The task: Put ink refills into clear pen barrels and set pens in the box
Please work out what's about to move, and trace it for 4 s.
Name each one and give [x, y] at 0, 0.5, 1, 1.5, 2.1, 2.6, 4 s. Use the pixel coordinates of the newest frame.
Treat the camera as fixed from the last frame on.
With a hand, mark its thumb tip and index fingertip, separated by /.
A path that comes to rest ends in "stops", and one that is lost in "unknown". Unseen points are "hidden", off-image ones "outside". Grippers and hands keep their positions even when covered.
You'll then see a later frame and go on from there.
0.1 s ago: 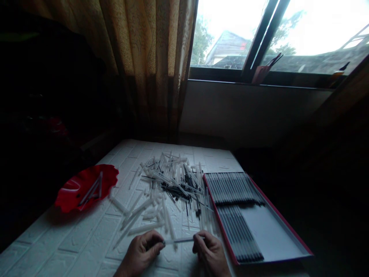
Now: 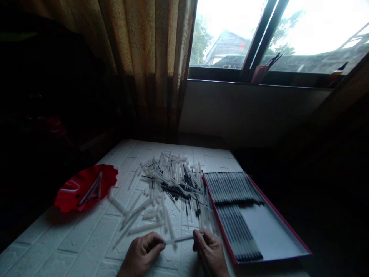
clear pen with black refill: [182, 239] [186, 237] [195, 245] [198, 250] [183, 245] [182, 246] [180, 257]
clear pen cap: hidden hidden hidden [161, 211] [170, 228] [171, 230] [172, 254]
left hand: [164, 245]/[163, 249] [166, 248]/[168, 244] [153, 214]/[161, 214] [162, 216]/[165, 212] [172, 228]/[171, 225] [171, 229]/[171, 226] [170, 258]/[175, 256]
right hand: [194, 229]/[196, 244] [195, 231]/[191, 230] [201, 229]/[194, 226] [201, 229]/[194, 226] [183, 247]/[183, 257] [182, 248]/[182, 258] [186, 266]/[188, 275]

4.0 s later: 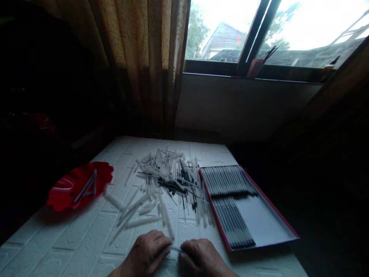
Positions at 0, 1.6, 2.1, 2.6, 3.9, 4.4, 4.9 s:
clear pen with black refill: [176, 249] [245, 211] [243, 214] hidden [245, 222] stops
clear pen barrel: hidden hidden hidden hidden [197, 224] [196, 223] [182, 231]
black ink refill: hidden hidden hidden hidden hidden [170, 189] [168, 201]
right hand: [183, 257]/[185, 265] [244, 207]/[242, 204] [245, 210]/[240, 207] [225, 201]/[221, 198] [199, 224]/[199, 215] [196, 227]/[191, 221] [183, 236]/[178, 235]

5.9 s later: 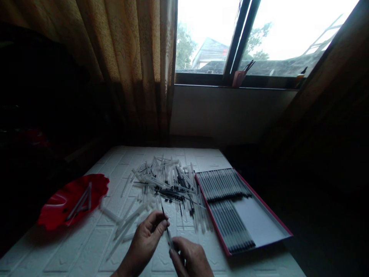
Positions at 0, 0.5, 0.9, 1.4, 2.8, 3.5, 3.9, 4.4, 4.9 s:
clear pen barrel: [172, 245] [182, 240] [188, 236] [182, 235] [169, 249] stops
small black pen end plug: hidden hidden [165, 198] [166, 222] [159, 242] [160, 245] stops
left hand: [169, 221]/[168, 221] [161, 216]/[164, 211] [165, 202]/[168, 201] [166, 220]/[166, 220] [159, 241]/[162, 238] [158, 245]/[162, 242] stops
right hand: [172, 252]/[170, 254] [181, 240]/[177, 230] [188, 236]/[184, 220] [181, 236]/[175, 228] [172, 254]/[165, 249] [171, 252]/[167, 244] [172, 250]/[168, 244] [172, 250]/[169, 243] [172, 253]/[169, 242]

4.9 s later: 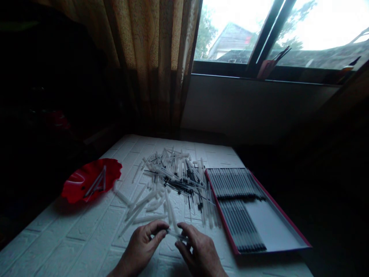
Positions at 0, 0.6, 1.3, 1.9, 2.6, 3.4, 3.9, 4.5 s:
clear pen barrel: [178, 237] [178, 236] [177, 235] [185, 231] [200, 241] [198, 226] [186, 237] [185, 239]
clear pen cap: hidden hidden hidden hidden [163, 206] [173, 204] [177, 223] [178, 226]
small black pen end plug: [167, 232] [166, 231] [166, 231] [165, 231] [194, 259] hidden hidden hidden
left hand: [166, 231]/[170, 229] [166, 231]/[170, 229] [166, 231]/[167, 230] [165, 229]/[166, 229] [163, 208]/[165, 205] [177, 206]/[175, 204] [178, 218]/[175, 217] [179, 220]/[179, 219]
right hand: [180, 241]/[177, 230] [181, 241]/[179, 237] [182, 239]/[178, 237] [193, 234]/[189, 226] [205, 220]/[200, 224] [201, 226]/[191, 222] [189, 242]/[184, 249] [185, 241]/[180, 252]

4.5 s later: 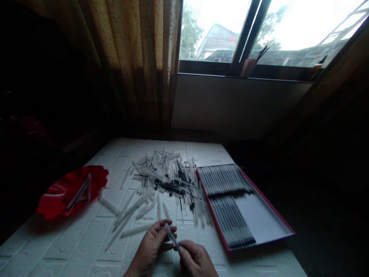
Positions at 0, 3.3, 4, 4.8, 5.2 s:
clear pen barrel: [176, 244] [244, 212] [242, 216] [243, 222] [243, 216]
right hand: [176, 246]/[172, 258] [243, 206]/[240, 203] [238, 211]/[237, 213] [243, 224]/[243, 227] [238, 212]/[238, 219]

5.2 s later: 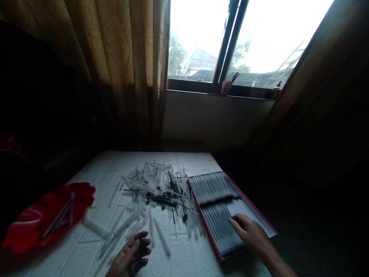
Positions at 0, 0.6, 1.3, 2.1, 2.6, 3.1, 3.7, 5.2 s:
clear pen barrel: [163, 237] [165, 229] [185, 238] [182, 249] [181, 258] [171, 264] [173, 262] [171, 249]
black ink refill: hidden hidden [182, 206] [182, 199] [162, 217] [162, 226] hidden hidden
left hand: [140, 239]/[145, 234] [135, 239]/[139, 232] [176, 209]/[180, 208] [179, 206]/[182, 207] [165, 213]/[162, 212] [165, 218]/[161, 218] [165, 245]/[167, 234] [159, 243]/[161, 243]
right hand: [228, 219]/[229, 226] [174, 244]/[172, 247] [194, 237]/[191, 235] unknown

